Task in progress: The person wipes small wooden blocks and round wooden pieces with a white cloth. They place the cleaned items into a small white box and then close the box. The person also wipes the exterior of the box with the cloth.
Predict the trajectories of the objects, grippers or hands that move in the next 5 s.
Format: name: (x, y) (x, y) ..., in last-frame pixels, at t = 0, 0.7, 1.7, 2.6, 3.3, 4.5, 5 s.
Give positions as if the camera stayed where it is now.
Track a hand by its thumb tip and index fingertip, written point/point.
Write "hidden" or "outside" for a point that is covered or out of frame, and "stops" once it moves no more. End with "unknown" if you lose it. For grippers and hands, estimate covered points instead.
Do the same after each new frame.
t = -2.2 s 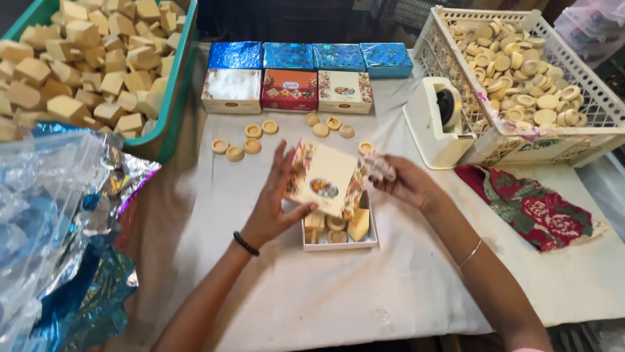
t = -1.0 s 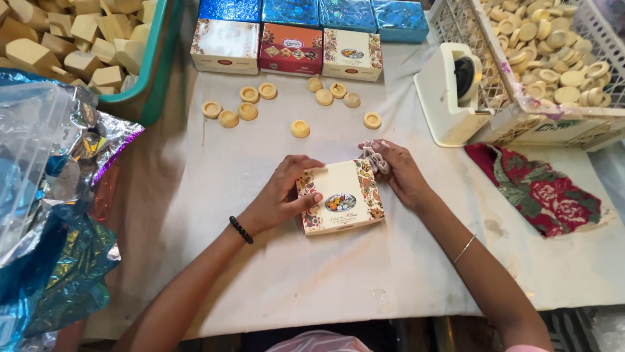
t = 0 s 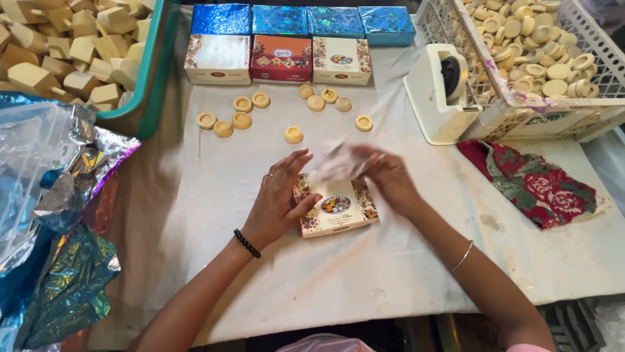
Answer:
cream floral box lid: (336, 200) (335, 202) (335, 202) (327, 201) (323, 204) (329, 200) (328, 200)
white wiping cloth: (339, 164) (318, 177) (378, 132) (326, 203) (314, 209) (338, 200) (348, 196)
left hand: (316, 197)/(311, 160) (291, 182)/(294, 171) (296, 181)/(287, 151) (295, 177)/(302, 173) (297, 181)/(277, 142) (296, 183)/(282, 146) (297, 183)/(283, 147)
right hand: (381, 151)/(362, 143) (361, 166)/(352, 161) (417, 121)/(407, 111) (319, 207)/(327, 158) (308, 246)/(298, 168) (356, 239)/(331, 167) (368, 237)/(336, 165)

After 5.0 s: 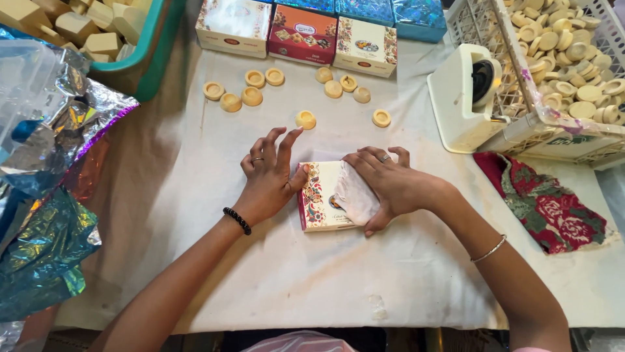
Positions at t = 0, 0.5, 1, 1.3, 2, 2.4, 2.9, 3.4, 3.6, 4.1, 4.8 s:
cream floral box lid: (336, 196) (337, 197) (338, 195) (337, 195) (338, 190) (342, 187) (342, 187) (342, 184) (343, 183) (344, 187) (345, 189)
white wiping cloth: (357, 195) (364, 195) (371, 194) (371, 195) (366, 214) (311, 232) (317, 253) (319, 223) (319, 220) (324, 210) (322, 192)
left hand: (305, 173)/(297, 132) (305, 173)/(298, 134) (305, 171)/(298, 134) (304, 170)/(299, 135) (302, 171)/(307, 151) (302, 172)/(307, 154) (302, 160)/(310, 158) (298, 152)/(311, 157) (297, 151)/(311, 156) (321, 209)/(303, 158) (328, 212)/(308, 137)
right hand: (372, 241)/(349, 160) (379, 241)/(356, 160) (380, 234)/(361, 158) (380, 233)/(364, 154) (389, 229)/(370, 195) (309, 265)/(305, 214) (306, 243)/(294, 237) (301, 210)/(305, 205) (302, 204)/(306, 198) (302, 187)/(299, 179) (310, 158)/(313, 155)

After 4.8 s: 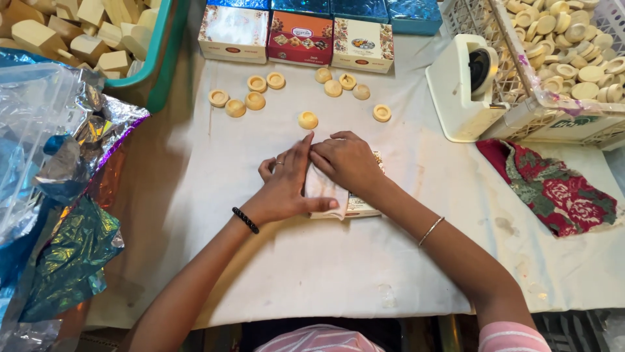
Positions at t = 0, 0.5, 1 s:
left hand: (332, 208)/(309, 137) (332, 226)/(322, 144) (325, 227)/(316, 144)
right hand: (312, 157)/(315, 154) (319, 157)/(325, 156) (331, 152)/(345, 162)

